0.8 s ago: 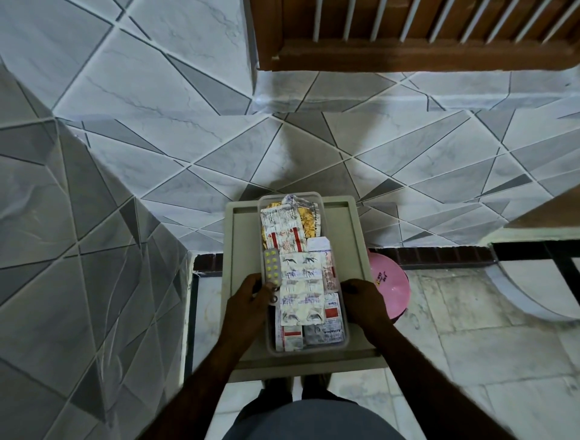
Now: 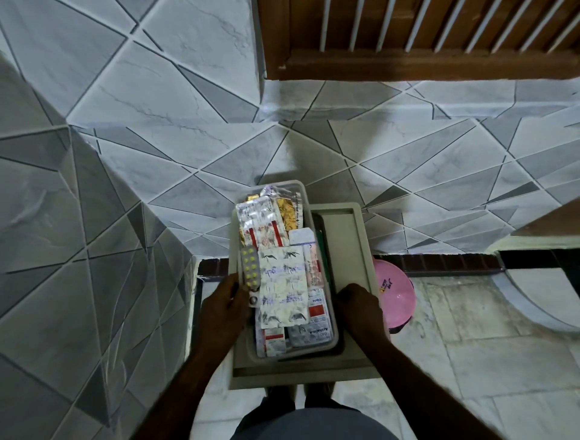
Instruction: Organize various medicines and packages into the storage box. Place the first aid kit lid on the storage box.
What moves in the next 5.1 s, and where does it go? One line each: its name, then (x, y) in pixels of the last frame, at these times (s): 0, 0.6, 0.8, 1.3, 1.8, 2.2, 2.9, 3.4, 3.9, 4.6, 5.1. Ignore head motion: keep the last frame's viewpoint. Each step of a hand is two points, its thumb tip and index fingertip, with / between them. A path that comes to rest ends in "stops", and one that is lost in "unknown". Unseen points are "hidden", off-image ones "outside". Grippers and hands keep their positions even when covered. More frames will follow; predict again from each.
clear plastic box of medicines: (282, 270) (232, 283) (226, 292) (240, 289) (246, 287) (247, 287) (295, 272) hidden hidden hidden hidden
dark lid with green first aid label: (326, 270) (299, 285) (300, 285) (310, 284) (310, 284) (311, 282) (361, 252) (302, 265) (299, 267) (300, 269) (299, 272)
left hand: (245, 286)/(251, 280) (192, 303)/(201, 293) (186, 310)/(194, 303) (202, 306)/(210, 298) (211, 302)/(219, 294) (211, 301)/(220, 294) (268, 279)/(274, 275) (264, 244)/(269, 243) (266, 250)/(266, 247) (269, 252)/(265, 255) (267, 259)/(264, 257)
right hand: (332, 294)/(341, 298) (276, 294)/(317, 260) (267, 294)/(314, 257) (280, 294)/(327, 251) (316, 277)/(345, 259) (327, 259)/(330, 267) (393, 231)/(382, 231) (329, 237)/(319, 248) (330, 242)/(324, 244) (331, 246)/(326, 247) (318, 185)/(315, 199)

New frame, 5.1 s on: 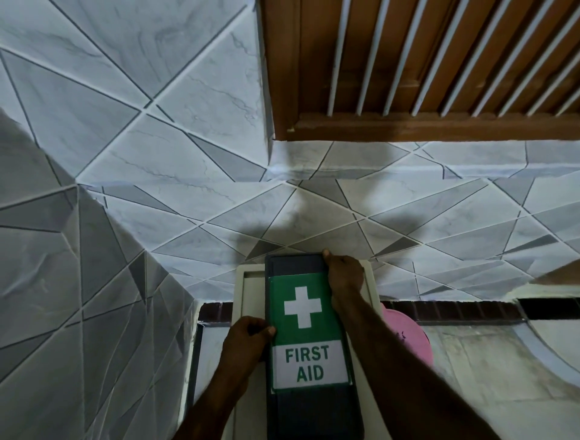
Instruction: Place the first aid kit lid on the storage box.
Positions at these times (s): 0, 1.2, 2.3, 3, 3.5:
dark lid with green first aid label: (307, 345) (306, 345) (307, 350) (308, 356) (308, 356)
left hand: (272, 330)/(268, 327) (275, 254)/(275, 264) (276, 367)/(273, 365) outside/(275, 432) outside/(276, 434)
right hand: (327, 247)/(323, 262) (326, 251)/(327, 258) (345, 353)/(344, 356) (350, 428)/(355, 419) outside/(353, 427)

